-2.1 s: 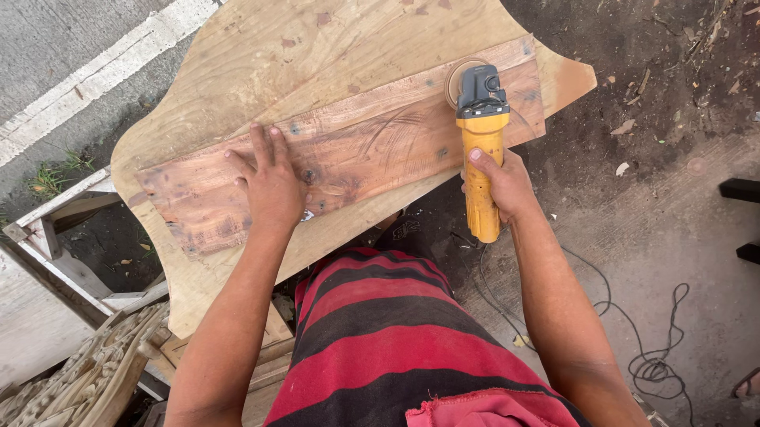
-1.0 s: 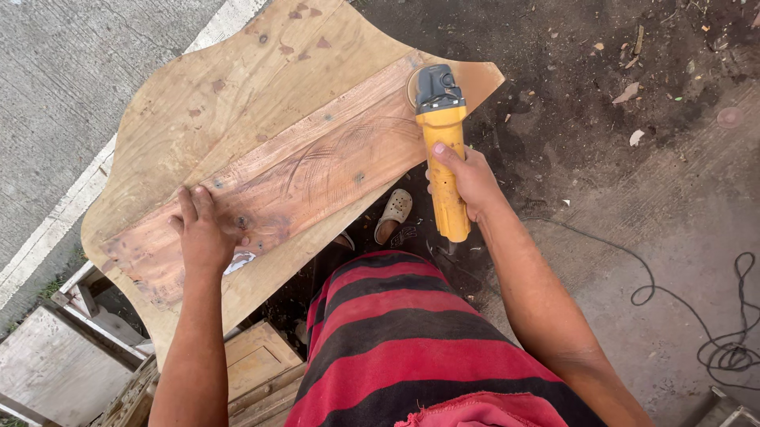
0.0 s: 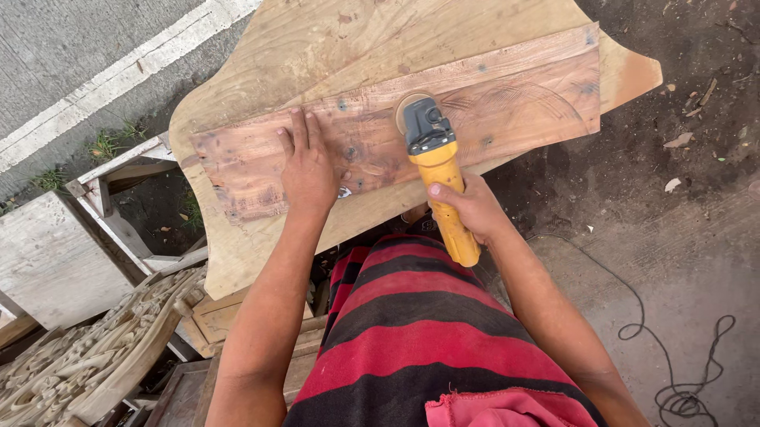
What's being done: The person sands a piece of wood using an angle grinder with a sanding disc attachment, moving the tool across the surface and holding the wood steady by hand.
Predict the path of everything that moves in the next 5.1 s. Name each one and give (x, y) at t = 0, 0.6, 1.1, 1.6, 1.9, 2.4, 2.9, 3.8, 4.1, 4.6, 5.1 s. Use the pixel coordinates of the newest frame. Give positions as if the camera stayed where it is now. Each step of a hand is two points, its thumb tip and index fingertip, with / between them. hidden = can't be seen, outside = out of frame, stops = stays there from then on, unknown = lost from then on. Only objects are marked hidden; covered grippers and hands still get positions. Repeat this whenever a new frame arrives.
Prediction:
yellow angle grinder with sanding disc: (441, 177) (471, 152) (563, 128) (475, 166) (387, 180) (461, 155) (559, 129) (498, 145) (583, 119) (499, 170) (592, 151)
left hand: (330, 160)/(307, 112) (326, 164)/(335, 122) (337, 169)/(341, 122) (336, 173)/(298, 109) (333, 180)/(292, 115) (318, 169)/(334, 132) (328, 171)/(313, 111) (335, 176)/(327, 120) (331, 171)/(327, 122) (339, 185)/(328, 122) (333, 180)/(328, 124)
right hand: (435, 184)/(433, 182) (459, 160)/(461, 163) (556, 131)/(547, 139) (467, 174)/(463, 177) (380, 192)/(385, 184) (450, 162)/(451, 167) (550, 134)/(538, 141) (488, 152)/(486, 154) (574, 122)/(562, 132) (497, 180)/(491, 177) (581, 153)/(570, 161)

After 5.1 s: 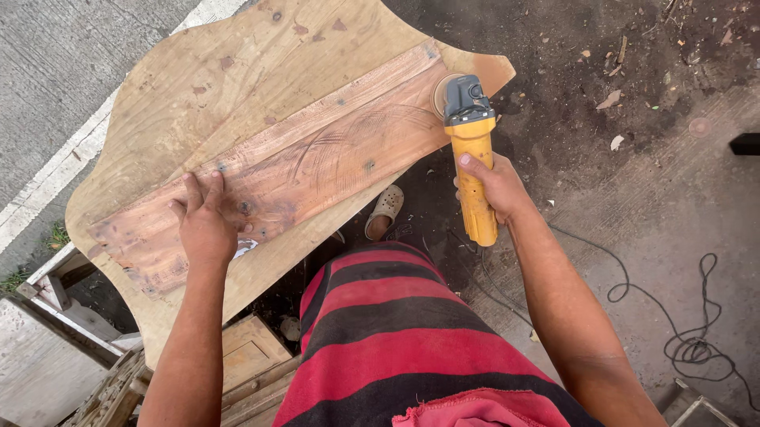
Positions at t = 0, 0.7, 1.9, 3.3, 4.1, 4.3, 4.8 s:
yellow angle grinder with sanding disc: (473, 152) (492, 160) (331, 226) (332, 214) (348, 192) (338, 210) (366, 192)
left hand: (240, 225)/(219, 174) (246, 227)/(222, 174) (216, 228)/(173, 166) (198, 239)/(149, 178) (203, 239)/(151, 179) stops
right hand: (459, 157)/(458, 164) (478, 169)/(475, 176) (326, 241)/(332, 233) (321, 218)/(330, 219) (334, 202)/(344, 204) (326, 218)/(335, 218) (353, 206)/(360, 201)

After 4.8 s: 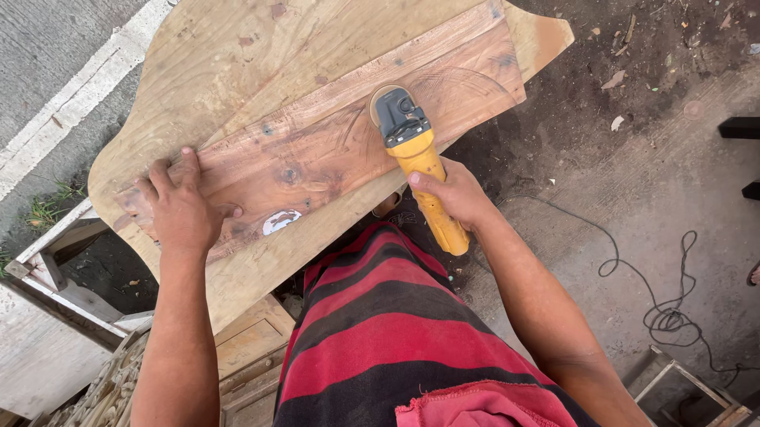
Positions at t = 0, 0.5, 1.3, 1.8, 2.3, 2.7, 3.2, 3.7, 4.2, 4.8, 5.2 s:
yellow angle grinder with sanding disc: (420, 165) (514, 126) (532, 116) (411, 198) (529, 133) (484, 183) (528, 159) (368, 205) (382, 202) (450, 152) (314, 200)
left hand: (243, 214)/(186, 152) (242, 216)/(185, 155) (242, 216)/(187, 152) (232, 220)/(173, 157) (241, 216)/(187, 156) (243, 215)/(188, 157) (232, 222)/(182, 161) (225, 225)/(174, 161) (219, 222)/(172, 163) (208, 251)/(141, 226) (218, 259)/(149, 237)
right hand: (410, 179)/(411, 175) (501, 133)/(493, 141) (523, 124)/(516, 133) (408, 208)/(408, 196) (521, 140)/(513, 144) (485, 189)/(477, 183) (521, 165)/(511, 167) (362, 221)/(366, 208) (374, 211)/(379, 209) (436, 162)/(430, 166) (305, 215)/(316, 199)

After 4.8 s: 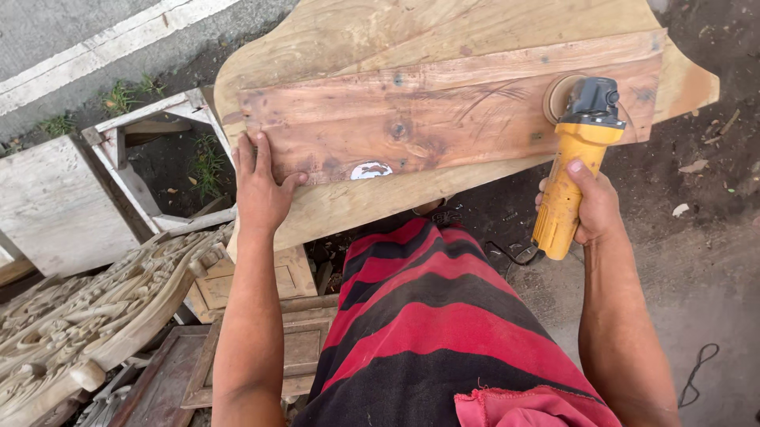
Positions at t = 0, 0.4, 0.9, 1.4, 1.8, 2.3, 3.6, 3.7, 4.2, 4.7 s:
yellow angle grinder with sanding disc: (579, 158) (434, 161) (569, 139) (633, 129) (535, 151) (405, 179) (344, 148) (386, 140) (564, 113) (684, 114)
left hand: (305, 178)/(258, 133) (308, 190)/(259, 147) (307, 194)/(261, 151) (310, 195)/(262, 154) (309, 199)/(260, 156) (220, 156)/(207, 126) (211, 108)/(190, 71) (226, 108)/(198, 72) (399, 147)/(386, 84) (417, 154)/(394, 84)
right hand: (564, 162)/(548, 166) (426, 171)/(431, 161) (563, 144)/(553, 149) (628, 131)/(611, 138) (533, 157)/(520, 162) (393, 193)/(398, 178) (327, 165)/(342, 159) (370, 155)/(381, 156) (555, 117)/(541, 124) (673, 117)/(649, 126)

